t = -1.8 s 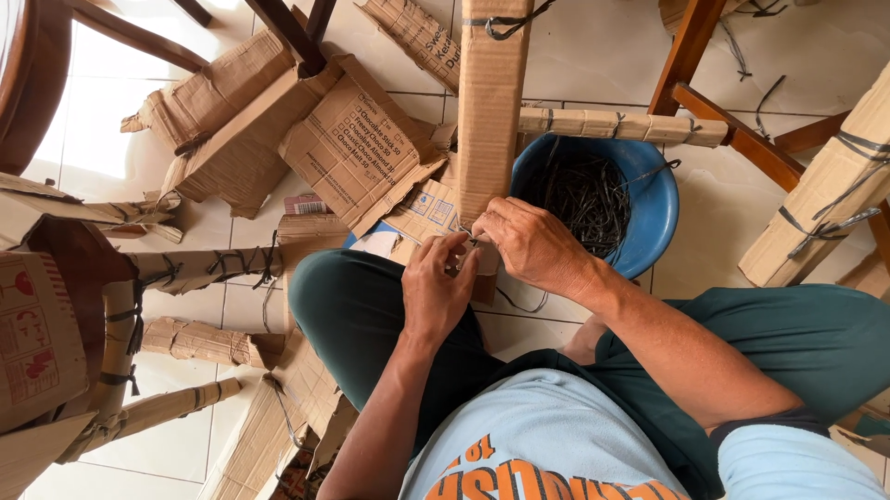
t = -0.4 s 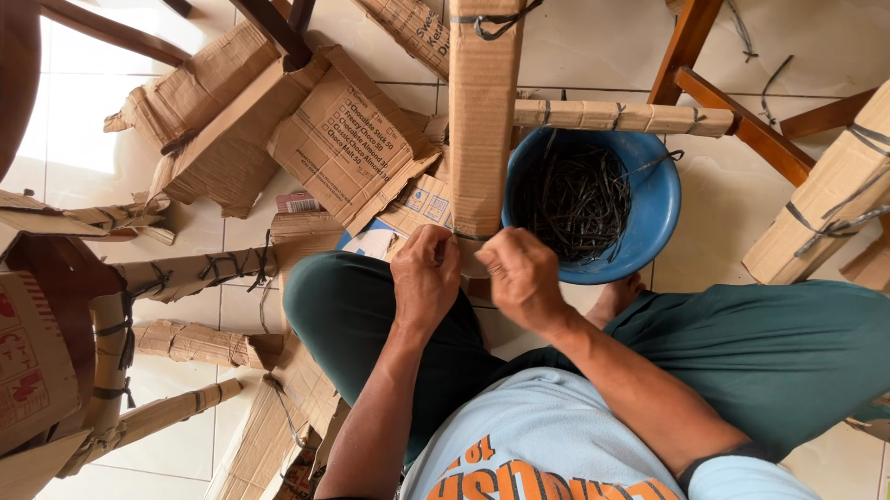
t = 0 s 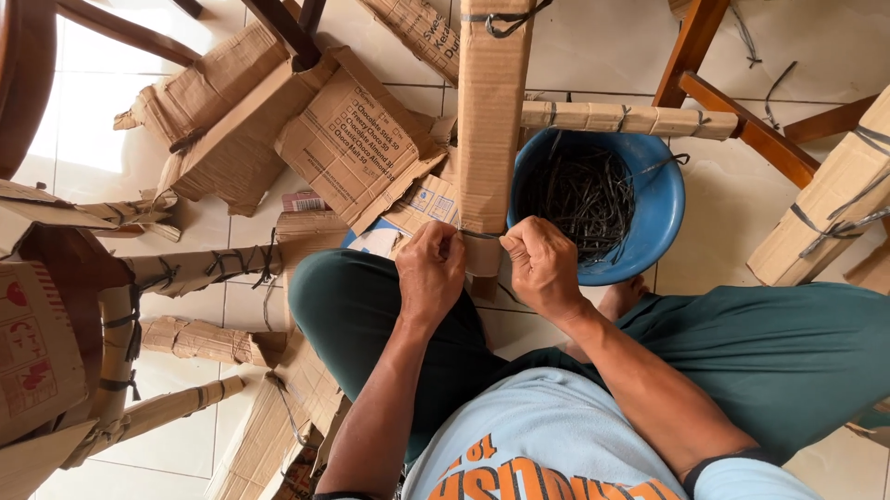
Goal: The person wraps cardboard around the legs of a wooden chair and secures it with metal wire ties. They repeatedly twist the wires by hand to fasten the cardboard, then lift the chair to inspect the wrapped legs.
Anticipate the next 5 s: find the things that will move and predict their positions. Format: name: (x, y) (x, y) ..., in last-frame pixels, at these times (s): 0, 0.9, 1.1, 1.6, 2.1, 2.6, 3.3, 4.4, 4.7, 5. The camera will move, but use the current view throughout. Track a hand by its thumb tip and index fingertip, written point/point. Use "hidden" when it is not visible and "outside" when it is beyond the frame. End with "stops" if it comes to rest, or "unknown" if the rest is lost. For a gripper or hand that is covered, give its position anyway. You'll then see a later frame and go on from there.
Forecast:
long dark tie strip: hidden hidden hidden hidden hidden hidden hidden (523, 132) (441, 92) (447, 85)
left hand: (452, 237)/(457, 242) (425, 114)/(437, 112) (431, 116)/(446, 126) (429, 109)/(450, 104) (439, 123)/(459, 128) (442, 119)/(451, 114) (428, 118)/(440, 115) (444, 124)/(464, 137) (459, 102)/(476, 109) (441, 105)/(454, 99)
right hand: (496, 237)/(505, 253) (646, 358)/(595, 361) (649, 314)/(606, 318) (646, 245)/(620, 252) (544, 231)/(544, 238) (734, 158)/(713, 161) (556, 178)/(570, 173) (518, 134)/(497, 134) (500, 128)/(478, 127) (560, 123)/(554, 139)

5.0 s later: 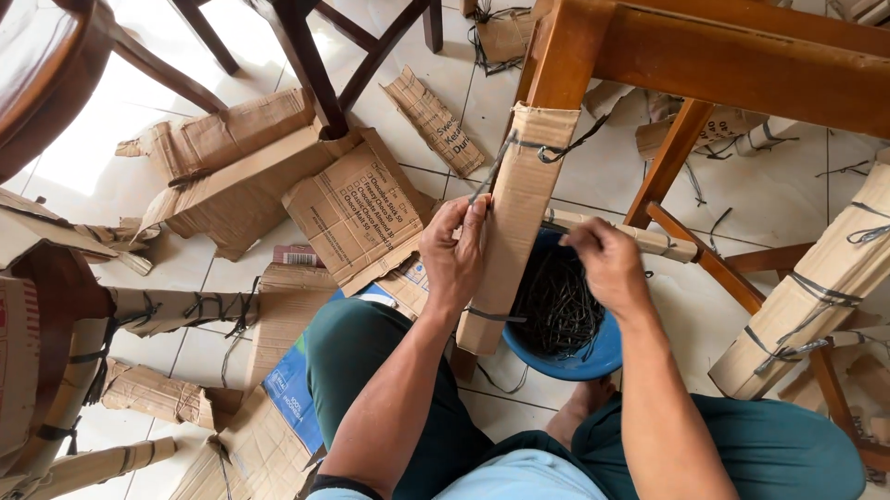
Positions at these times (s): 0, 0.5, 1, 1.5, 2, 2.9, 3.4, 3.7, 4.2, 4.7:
long dark tie strip: (487, 185) (494, 237) (481, 222) (500, 236) (513, 235) (501, 219) (536, 242) (497, 250) (507, 214) (511, 236)
left hand: (479, 200)/(490, 196) (510, 266)/(517, 261) (475, 230)/(488, 211) (472, 202)/(478, 220) (485, 219)/(489, 216) (479, 221)/(486, 216) (523, 219)/(519, 210) (537, 250)/(529, 246) (525, 221)/(515, 218) (498, 248)/(487, 187)
right hand: (570, 230)/(563, 242) (500, 236)/(510, 242) (502, 234)/(492, 232) (546, 193)/(526, 205) (545, 229)/(543, 231) (521, 237)/(530, 240) (542, 256)/(530, 243) (514, 236)/(505, 214) (526, 238)/(533, 207) (526, 235)/(523, 235)

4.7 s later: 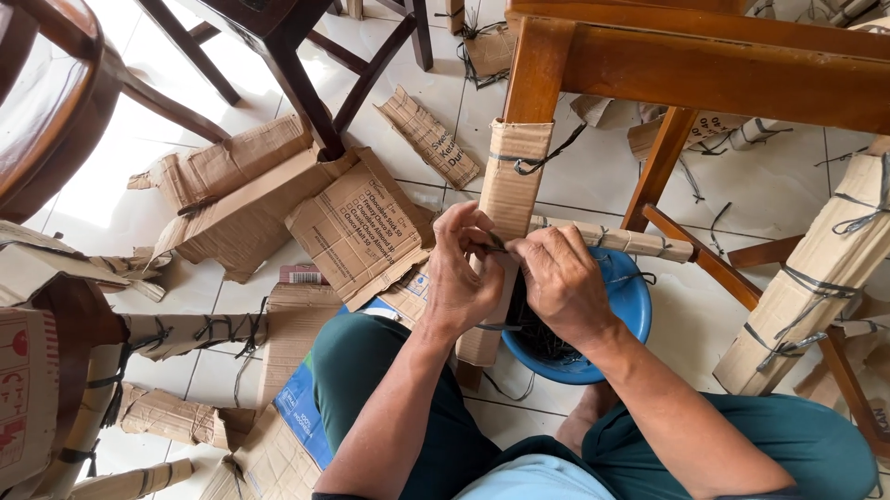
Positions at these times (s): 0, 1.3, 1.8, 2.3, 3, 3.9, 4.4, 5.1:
long dark tie strip: (498, 247) (490, 239) (500, 246) (499, 245) (494, 243) (498, 244) (500, 238) (478, 235)
left hand: (488, 259)/(472, 201) (503, 260)/(505, 258) (486, 260)/(480, 261) (471, 240)/(472, 242) (464, 228)/(467, 237) (487, 244)/(483, 218) (493, 242)/(494, 234) (472, 228)/(472, 220)
right hand: (512, 245)/(509, 246) (516, 242)/(513, 248) (527, 240)/(528, 242) (534, 246)/(532, 260) (515, 249)/(508, 261) (516, 251)/(503, 253) (510, 234)/(493, 222) (490, 239)/(489, 238)

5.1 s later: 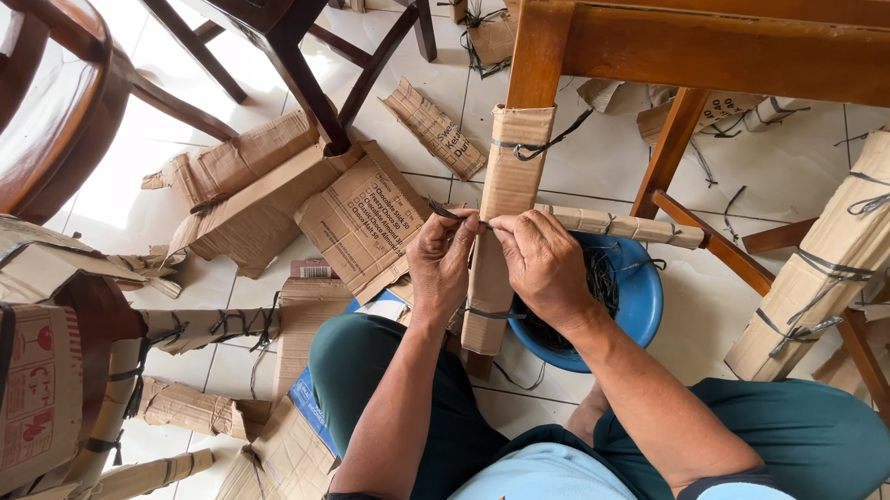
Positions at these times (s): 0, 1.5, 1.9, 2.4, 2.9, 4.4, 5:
wooden chair with cardboard-wrapped legs: (709, 53) (709, 53) (709, 53) (709, 53) (709, 53) (708, 79) (696, 83)
left hand: (476, 216)/(476, 209) (474, 227)/(446, 205) (478, 226)/(444, 207) (477, 226)/(447, 212) (464, 225)/(441, 216) (522, 265)/(481, 235) (539, 245)/(486, 210)
right hand: (494, 227)/(493, 226) (488, 231)/(476, 227) (489, 233)/(476, 226) (475, 229)/(470, 234) (524, 225)/(513, 256) (775, 286)/(809, 305) (777, 277)/(816, 300)

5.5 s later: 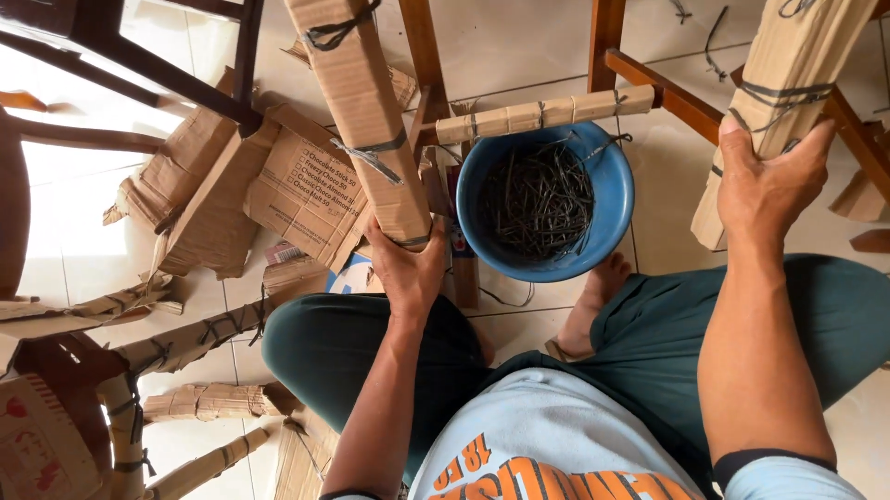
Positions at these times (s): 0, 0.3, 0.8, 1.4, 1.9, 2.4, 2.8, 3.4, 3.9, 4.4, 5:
wooden chair with cardboard-wrapped legs: (542, 111) (549, 103) outside outside outside outside outside outside outside outside outside
blue plastic basin of ties: (544, 200) (544, 200) (544, 200) (544, 200) (544, 200) (544, 200) (544, 200) (545, 205) (650, 225) (825, 248) (825, 248)
left hand: (437, 222)/(387, 207) (439, 236)/(391, 222) (416, 247)/(395, 235) (373, 247)/(405, 235) (424, 236)/(389, 224) (432, 231)/(405, 230) (428, 229)/(405, 230) (429, 228)/(405, 229) (433, 228)/(405, 224) (434, 228)/(397, 223) (444, 240)/(405, 232)
right hand: (734, 123)/(783, 140) (732, 123)/(786, 122) (771, 129)/(782, 130) (828, 125)/(763, 166) (825, 130)/(764, 159) (819, 140)/(781, 150) (854, 159)/(816, 160) (598, 215)/(604, 217) (719, 225)/(740, 226) (886, 182)/outside outside

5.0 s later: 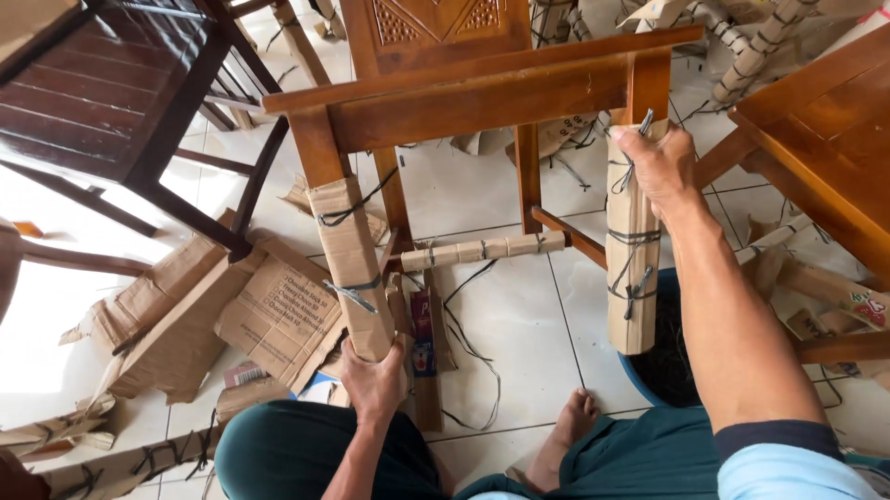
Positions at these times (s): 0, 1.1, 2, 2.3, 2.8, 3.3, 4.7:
wooden chair with cardboard-wrapped legs: (480, 108) (538, 141) (501, 125) (457, 129) (428, 132) (419, 128) (421, 142)
left hand: (402, 340)/(369, 336) (411, 346)/(380, 339) (359, 323)/(335, 322) (316, 306)/(298, 328) (273, 292)/(234, 299) (395, 389)/(341, 313) (310, 239)/(283, 225)
right hand: (615, 135)/(639, 157) (678, 194)/(684, 204) (673, 206)/(641, 216) (616, 235)/(568, 195) (474, 255)/(488, 167) (450, 249)/(482, 176) (416, 240)/(442, 176)

